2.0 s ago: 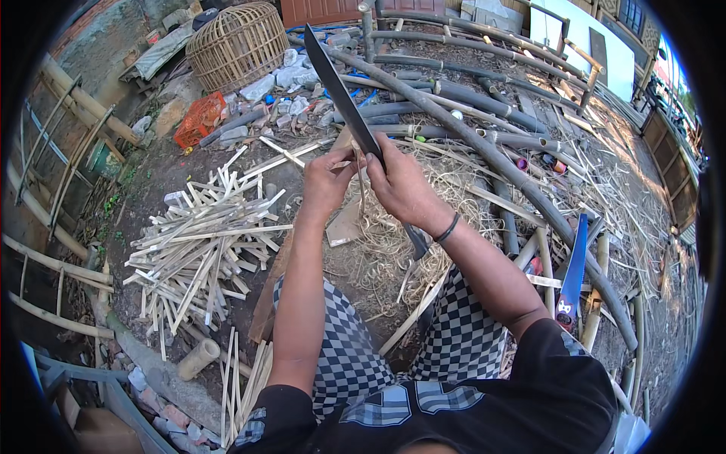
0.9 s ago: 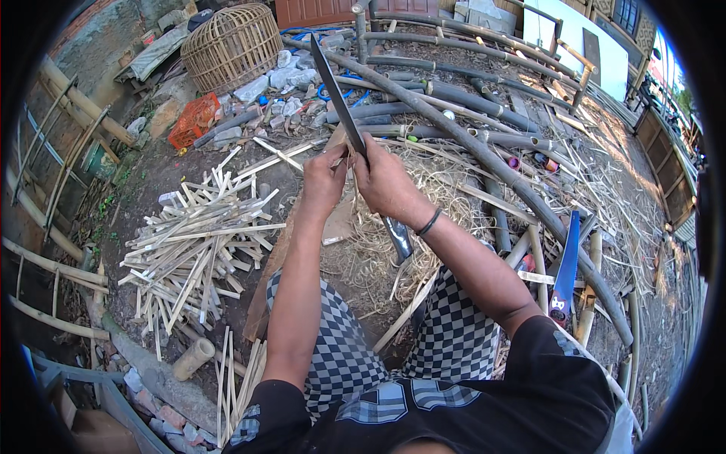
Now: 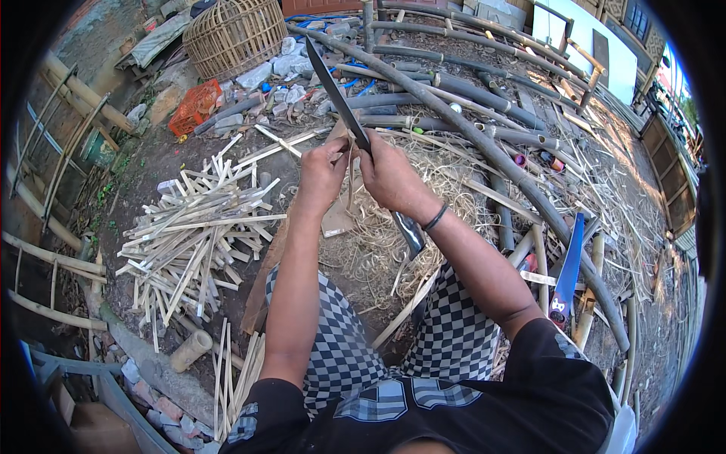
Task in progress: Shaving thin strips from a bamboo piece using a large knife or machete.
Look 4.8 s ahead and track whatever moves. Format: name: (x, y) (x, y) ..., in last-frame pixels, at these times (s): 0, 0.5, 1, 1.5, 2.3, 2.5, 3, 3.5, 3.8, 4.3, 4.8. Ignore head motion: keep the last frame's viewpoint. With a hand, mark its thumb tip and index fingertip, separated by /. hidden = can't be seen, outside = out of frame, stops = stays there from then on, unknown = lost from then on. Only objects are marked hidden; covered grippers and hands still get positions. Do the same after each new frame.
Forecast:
left hand: (349, 151)/(350, 139) (355, 146)/(354, 135) (353, 143)/(352, 132) (352, 139)/(347, 129) (344, 129)/(339, 133) (343, 129)/(336, 134) (343, 124)/(335, 122) (340, 126)/(331, 117) (338, 127)/(330, 119) (341, 128)/(339, 123) (337, 127)/(337, 124)
right hand: (364, 152)/(364, 131) (367, 143)/(364, 123) (369, 140)/(365, 121) (371, 132)/(364, 117) (355, 141)/(349, 136) (354, 141)/(349, 131) (355, 141)/(350, 128) (354, 144)/(348, 127) (353, 142)/(348, 127) (354, 142)/(350, 127) (355, 137)/(351, 138)

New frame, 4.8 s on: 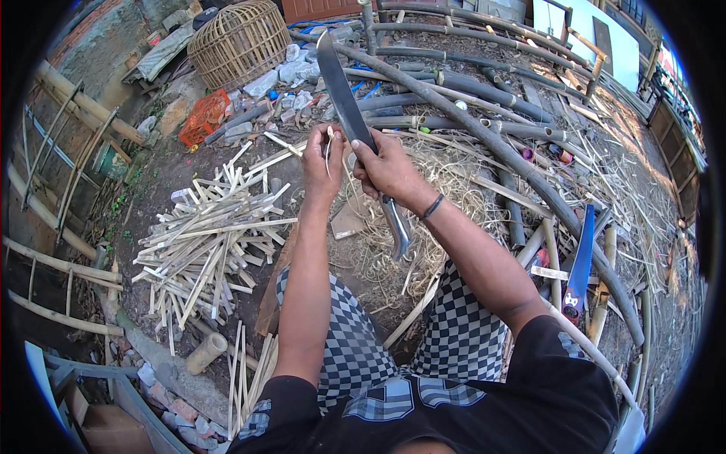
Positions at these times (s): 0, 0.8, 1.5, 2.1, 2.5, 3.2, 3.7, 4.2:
large machete: (362, 138) (362, 141) (367, 143) (363, 144) (377, 144) (391, 143) (350, 155) (347, 155)
long flat bamboo strip: (345, 167) (349, 169) (353, 173) (351, 174) (346, 167) (328, 171) (336, 164) (332, 162)
left hand: (338, 131)/(338, 128) (344, 132)/(341, 128) (350, 138)/(342, 128) (347, 136)/(337, 127) (333, 132)/(329, 124) (300, 132)/(304, 122) (321, 136)/(318, 128) (318, 136)/(310, 130)
right hand: (355, 140)/(352, 141) (353, 145)/(348, 137) (356, 145)/(350, 142) (351, 147)/(344, 135) (367, 148)/(361, 139) (381, 142)/(381, 143) (343, 160)/(340, 156) (340, 158)/(336, 156)

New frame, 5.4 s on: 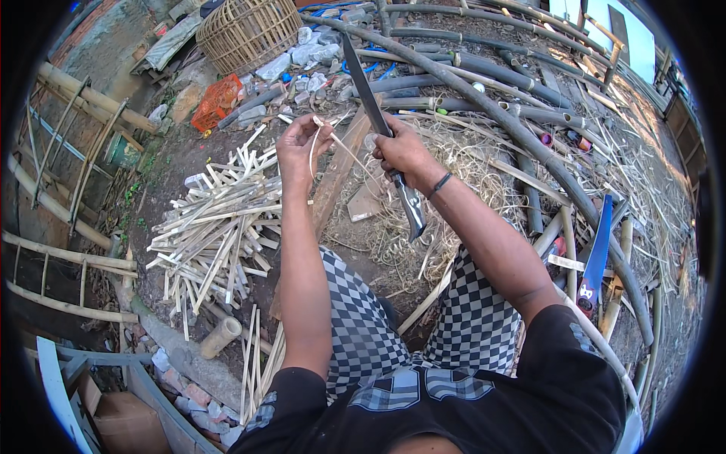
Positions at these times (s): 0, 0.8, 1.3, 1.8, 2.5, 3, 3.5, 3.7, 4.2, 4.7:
large machete: (382, 129) (374, 132) (367, 139) (404, 124) (389, 131) (386, 133) (379, 138) (371, 145) stops
long flat bamboo strip: (349, 152) (350, 153) (353, 152) (349, 159) (347, 153) (346, 153) (347, 155) (351, 161) (351, 167) (357, 169)
left hand: (329, 124)/(319, 114) (324, 122)/(316, 112) (333, 123)/(325, 113) (327, 125)/(315, 118) (323, 122)/(322, 111) (326, 123)/(324, 115) (312, 112)/(308, 106) (307, 112)/(306, 105) (332, 118)/(319, 100) (323, 113)/(311, 96)
right hand: (373, 135)/(370, 112) (367, 132)/(366, 134) (359, 148)/(352, 127) (393, 124)/(391, 121) (372, 128)/(377, 130) (372, 131)/(377, 133) (359, 152)/(368, 145) (353, 160)/(363, 160) (348, 158)/(363, 158) (345, 159)/(360, 160)

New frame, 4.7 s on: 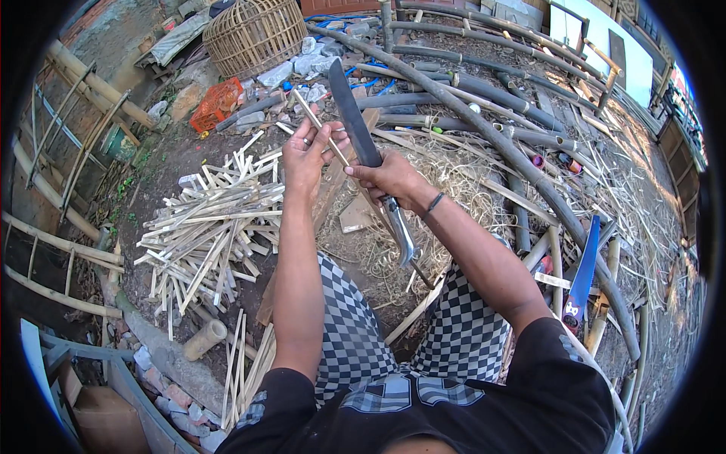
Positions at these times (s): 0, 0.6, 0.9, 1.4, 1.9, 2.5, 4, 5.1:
large machete: (370, 157) (393, 136) (435, 125) (446, 115) (467, 111) (459, 110) (442, 113) (436, 114)
long flat bamboo strip: (356, 179) (368, 141) (393, 153) (400, 147) (423, 131) (414, 152) (413, 137) (411, 127)
left hand: (329, 123)/(317, 105) (355, 145)/(358, 141) (382, 161)/(390, 171) (391, 153)/(396, 172) (388, 168)/(395, 176) (399, 161)/(411, 178) (331, 176)/(338, 177) (332, 150)/(341, 153)
right hand: (346, 169)/(360, 170) (370, 134)/(376, 143) (417, 102)/(420, 111) (422, 101)/(427, 108) (448, 96)/(449, 99) (438, 100)/(439, 107) (419, 106)/(424, 116) (413, 108)/(418, 117)

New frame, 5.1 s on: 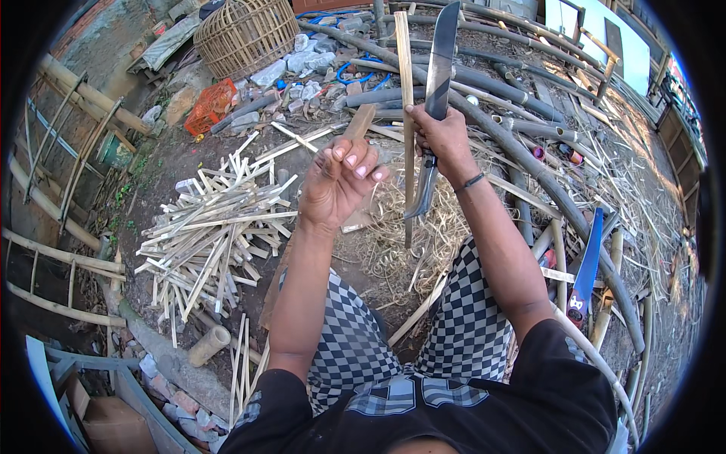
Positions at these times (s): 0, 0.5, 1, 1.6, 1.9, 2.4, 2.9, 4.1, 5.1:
large machete: (434, 110) (432, 113) (427, 102) (351, 166) (351, 173) (360, 148) (361, 135) (365, 124) (367, 109)
long flat bamboo strip: (408, 125) (400, 135) (382, 165) (360, 168) (363, 171) (370, 173) (375, 174) (387, 153) (376, 159)
left hand: (325, 155)/(335, 158) (383, 147)/(394, 154) (383, 142)/(395, 159) (345, 129)/(361, 140) (347, 130)/(363, 142) (352, 133)/(373, 152) (362, 137)/(380, 153) (383, 143)/(395, 145) (372, 140)/(379, 160)
right hand: (410, 105)/(415, 113) (408, 106)/(410, 115) (416, 103)/(415, 123) (371, 174)/(380, 169) (368, 177)/(378, 166) (370, 157)/(387, 158) (378, 144)/(392, 146) (385, 129)/(399, 133) (376, 120)/(400, 117)

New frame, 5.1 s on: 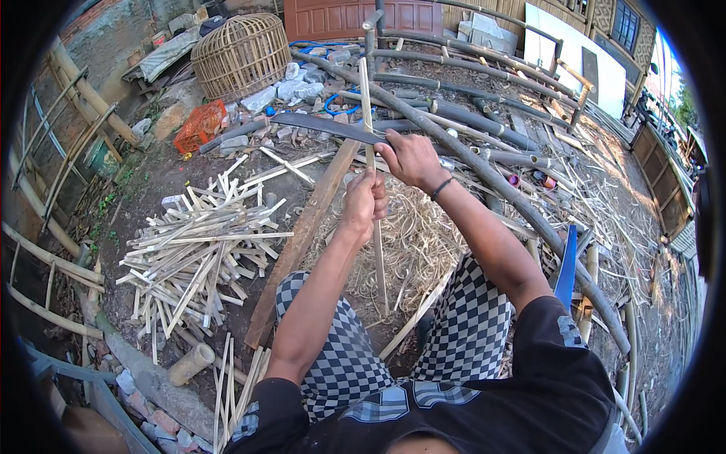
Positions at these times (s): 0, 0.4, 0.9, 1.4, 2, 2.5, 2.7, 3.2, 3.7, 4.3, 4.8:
large machete: (365, 136) (363, 116) (367, 52) (360, 48) (376, 32) (413, 32) (419, 77) (402, 112) (401, 124) (415, 122) (395, 122)
long flat bamboo strip: (372, 182) (370, 170) (383, 172) (375, 167) (384, 166) (379, 161) (374, 161) (366, 167) (377, 172) (383, 185) (368, 189)
left hand: (370, 165)/(376, 183) (371, 164)/(379, 184) (380, 167)/(389, 189) (374, 165)/(381, 187) (381, 169)/(387, 192) (383, 163)/(383, 190) (380, 161)/(380, 191) (363, 159)/(384, 184) (377, 164)/(393, 180) (383, 167)/(393, 187) (361, 156)/(373, 179)
right hand: (374, 146)/(394, 145) (378, 118)/(395, 121) (379, 66)/(395, 72) (377, 50)/(395, 58) (392, 35)/(408, 47) (421, 35)/(422, 60) (428, 73)/(419, 105) (415, 116)/(407, 145) (380, 140)/(392, 147) (391, 133)/(399, 143) (390, 134)/(393, 153)

